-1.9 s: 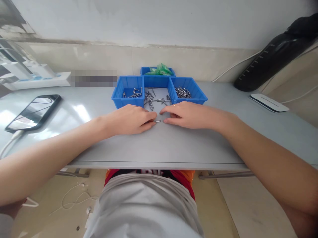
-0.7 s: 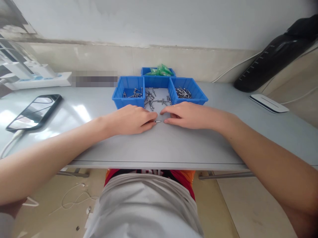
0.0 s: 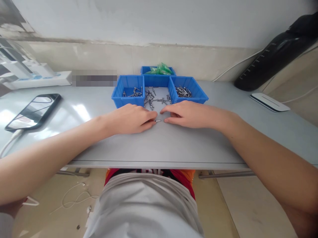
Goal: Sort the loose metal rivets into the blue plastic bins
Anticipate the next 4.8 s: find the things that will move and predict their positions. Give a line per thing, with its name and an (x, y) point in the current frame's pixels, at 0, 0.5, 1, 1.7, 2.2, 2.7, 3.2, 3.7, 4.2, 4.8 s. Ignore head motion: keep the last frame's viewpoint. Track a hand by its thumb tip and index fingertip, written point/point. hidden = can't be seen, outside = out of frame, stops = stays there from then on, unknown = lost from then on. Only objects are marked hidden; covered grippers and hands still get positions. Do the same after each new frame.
right hand: (167, 120)/(161, 117) (167, 120)/(162, 116) (168, 119)/(162, 115) (167, 120)/(162, 115) (168, 120)/(162, 115) (168, 119)/(162, 115) (168, 119)/(162, 116) (167, 119)/(162, 116) (167, 119)/(162, 117) (163, 119)/(166, 123)

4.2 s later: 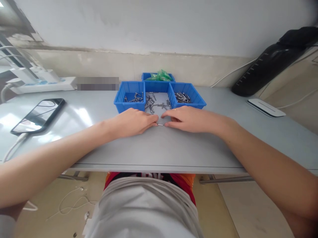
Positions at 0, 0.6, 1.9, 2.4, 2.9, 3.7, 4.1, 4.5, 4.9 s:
right hand: (167, 124)/(163, 122) (164, 124)/(167, 127) stops

